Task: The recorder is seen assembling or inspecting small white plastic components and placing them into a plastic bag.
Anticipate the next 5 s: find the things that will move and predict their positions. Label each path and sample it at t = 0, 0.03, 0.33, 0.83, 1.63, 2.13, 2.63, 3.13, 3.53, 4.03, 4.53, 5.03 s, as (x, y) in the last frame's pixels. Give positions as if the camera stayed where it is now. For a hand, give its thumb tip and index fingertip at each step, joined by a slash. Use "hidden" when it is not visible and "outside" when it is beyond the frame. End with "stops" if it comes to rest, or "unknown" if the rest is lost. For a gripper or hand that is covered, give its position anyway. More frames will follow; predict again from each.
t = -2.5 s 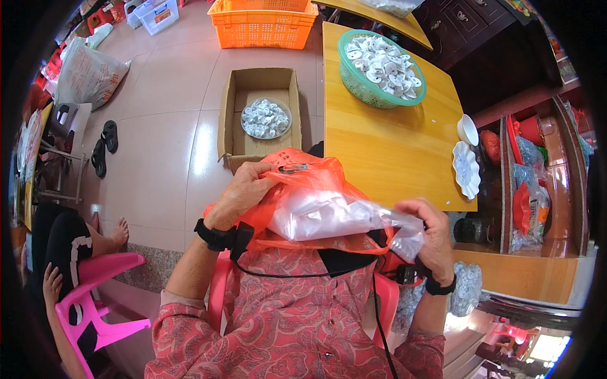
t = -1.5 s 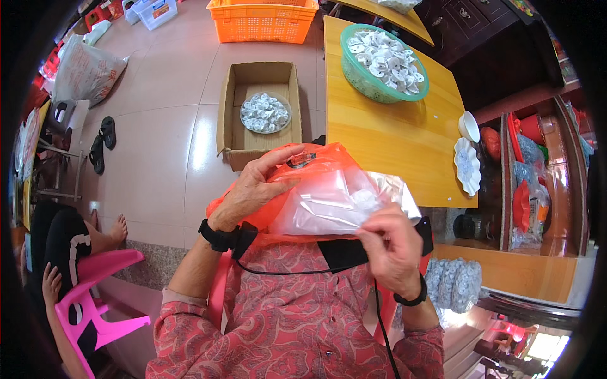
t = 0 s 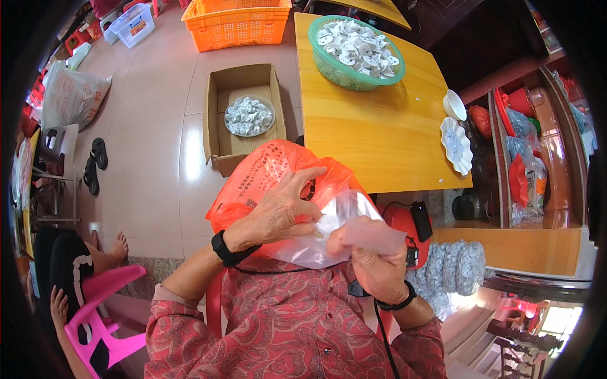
red plastic bag: (270, 185) (272, 185) (267, 188) (264, 193) (264, 185) (235, 196) (238, 188) stops
clear plastic bag: (337, 230) (338, 228) (344, 262) (347, 242) (314, 253) (320, 252) (377, 213) (396, 223) (402, 209) (389, 208) (405, 211) (426, 181)
left hand: (310, 227)/(324, 211) (308, 227)/(321, 213) (279, 195)/(288, 186) (282, 198)/(289, 172) (253, 188)/(264, 167) (205, 190)/(211, 180) (285, 185)/(289, 168) (394, 203)/(394, 208) (394, 179)/(393, 182) (386, 151)/(384, 149) (422, 181)/(409, 188) (404, 152)/(407, 162)
right hand: (350, 246)/(345, 232) (353, 246)/(348, 233) (446, 239)/(433, 239) (317, 243)/(312, 212) (260, 223)/(251, 217) (310, 198)/(301, 189) (423, 150)/(406, 140) (477, 162)/(470, 145) (475, 154)/(457, 146) (445, 199)/(439, 171) (418, 191)/(433, 165) (424, 180)/(428, 163)

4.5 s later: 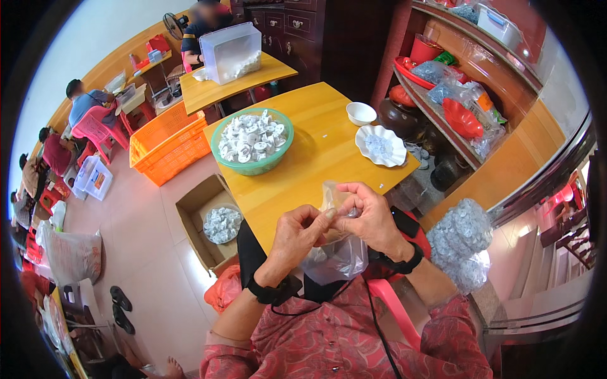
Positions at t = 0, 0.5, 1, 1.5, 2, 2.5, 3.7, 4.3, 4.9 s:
clear plastic bag: (334, 242) (339, 207) (332, 200) (321, 216) (321, 227) (320, 228) (332, 206) (335, 175) (350, 131)
left hand: (330, 213)/(329, 222) (306, 201)/(317, 205) (298, 202)/(308, 204) (251, 186)/(256, 192) (305, 221)/(309, 213) (288, 228)/(298, 217) (275, 218)/(287, 207) (258, 181)/(278, 143) (283, 146)/(309, 130)
right hand: (331, 222)/(337, 192) (335, 209)/(334, 193) (339, 209)/(342, 200) (386, 216)/(389, 206) (340, 209)/(339, 203) (343, 213)/(341, 193) (385, 218)/(377, 216) (412, 179)/(404, 171) (385, 176)/(389, 174)

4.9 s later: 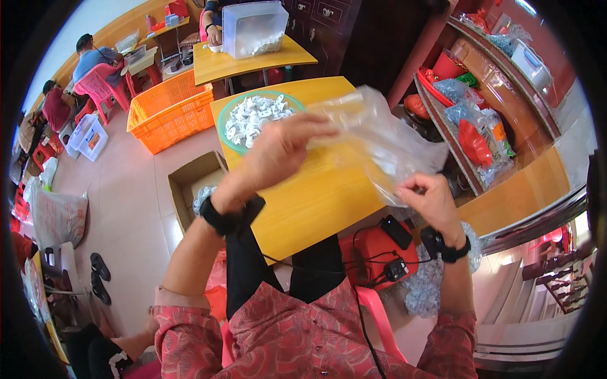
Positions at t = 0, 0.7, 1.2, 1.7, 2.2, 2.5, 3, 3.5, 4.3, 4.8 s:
clear plastic bag: (375, 140) (321, 59) (262, 66) (253, 85) (259, 90) (257, 90) (253, 97) (285, 140) (301, 167) (305, 167)
green plastic colander: (258, 121) (258, 121) (258, 121) (258, 121) (258, 121) (258, 121) (262, 134) (310, 174) (343, 181) (353, 163)
pile of white plastic components: (256, 118) (256, 118) (256, 118) (256, 118) (256, 118) (256, 118) (260, 129) (307, 169) (322, 177) (319, 168)
left hand: (301, 142)/(333, 131) (258, 62)/(276, 47) (213, 87)/(224, 71) (209, 129)/(220, 116) (211, 130)/(211, 125) (216, 132)/(217, 129) (213, 142)/(218, 140) (263, 191)/(269, 196) (303, 214)/(311, 221) (319, 209)/(328, 218)
right hand: (400, 193)/(403, 191) (377, 89)/(373, 76) (313, 100)/(301, 86) (301, 109)/(298, 104) (317, 116)/(315, 113) (310, 121)/(313, 123) (307, 110)/(313, 116) (348, 126)/(361, 144) (362, 133)/(375, 137) (362, 114)/(374, 105)

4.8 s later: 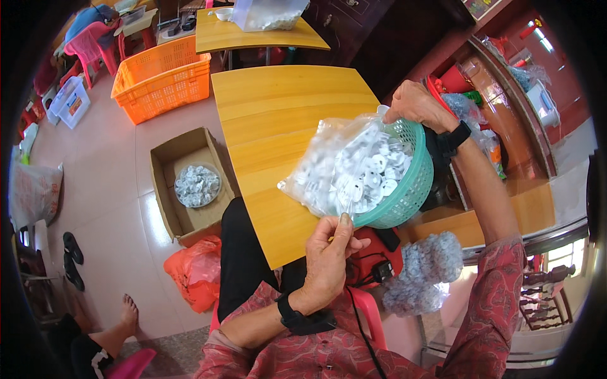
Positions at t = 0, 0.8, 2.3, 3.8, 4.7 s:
clear plastic bag: (327, 166) (318, 161) (282, 182) (277, 190) (288, 185)
green plastic colander: (382, 172) (376, 153) (356, 169) (391, 112) (299, 93)
pile of white plastic components: (349, 172) (321, 168) (287, 189) (284, 195) (294, 190)
left hand: (345, 218)/(352, 227) (332, 214)/(343, 224) (303, 243)/(318, 242) (282, 244)/(299, 236) (303, 253)/(298, 251)
right hand: (391, 119)/(402, 112) (355, 97)/(359, 81) (340, 94)/(343, 87) (440, 56)/(430, 47) (334, 109)/(339, 115)

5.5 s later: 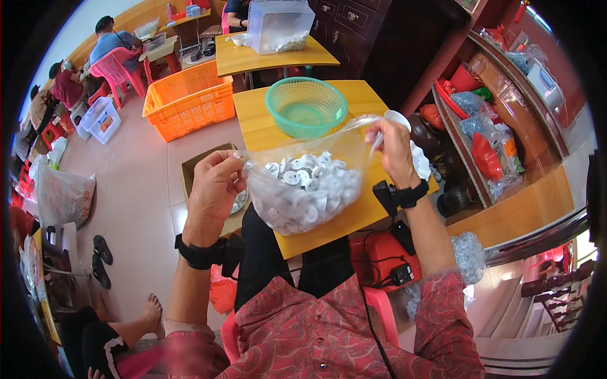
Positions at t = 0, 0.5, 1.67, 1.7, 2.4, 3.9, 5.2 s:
clear plastic bag: (303, 185) (318, 194) (341, 192) (339, 195) (338, 200) (336, 192) (326, 202)
pile of white plastic components: (305, 189) (318, 196) (340, 198) (338, 200) (336, 203) (336, 198) (329, 202)
left hand: (241, 160)/(239, 159) (256, 229)/(249, 228) (298, 123)/(297, 116) (298, 130)/(297, 123) (298, 145)/(305, 139) (281, 123)/(287, 114) (305, 212)/(299, 174)
right hand: (378, 123)/(373, 132) (384, 154)/(377, 156) (415, 149)/(407, 151) (416, 150)/(407, 152) (398, 159)/(393, 164) (404, 154)/(398, 160) (352, 205)/(363, 174)

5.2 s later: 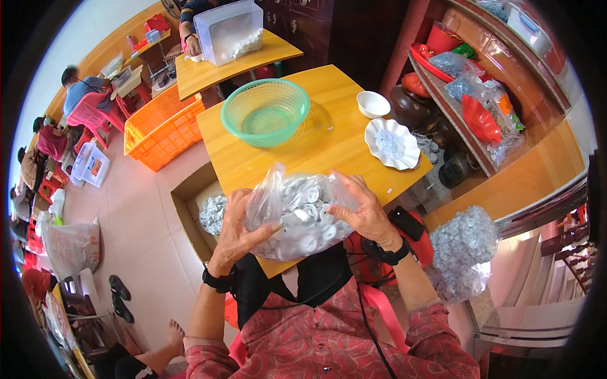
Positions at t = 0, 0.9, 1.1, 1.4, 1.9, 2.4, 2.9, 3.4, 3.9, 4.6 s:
clear plastic bag: (299, 216) (292, 215) (294, 217) (294, 216) (298, 217) (292, 221) (287, 223) (289, 222) (295, 223) (297, 221)
pile of white plastic components: (302, 216) (292, 216) (294, 218) (294, 217) (298, 219) (292, 223) (288, 225) (290, 224) (295, 224) (297, 222)
left hand: (277, 232)/(264, 191) (267, 195)/(268, 182) (273, 201)/(277, 187) (278, 214)/(298, 185) (292, 214)/(293, 174) (290, 211)/(291, 179) (291, 194)/(299, 187) (291, 187)/(291, 177) (262, 193)/(263, 186) (276, 191)/(284, 187)
right hand: (328, 214)/(336, 176) (322, 186)/(311, 191) (305, 192)/(302, 189) (307, 211)/(296, 199) (301, 186)/(303, 205) (302, 210)/(302, 215) (308, 202)/(305, 197) (309, 211)/(304, 204) (325, 230)/(328, 225) (329, 226)/(336, 224)

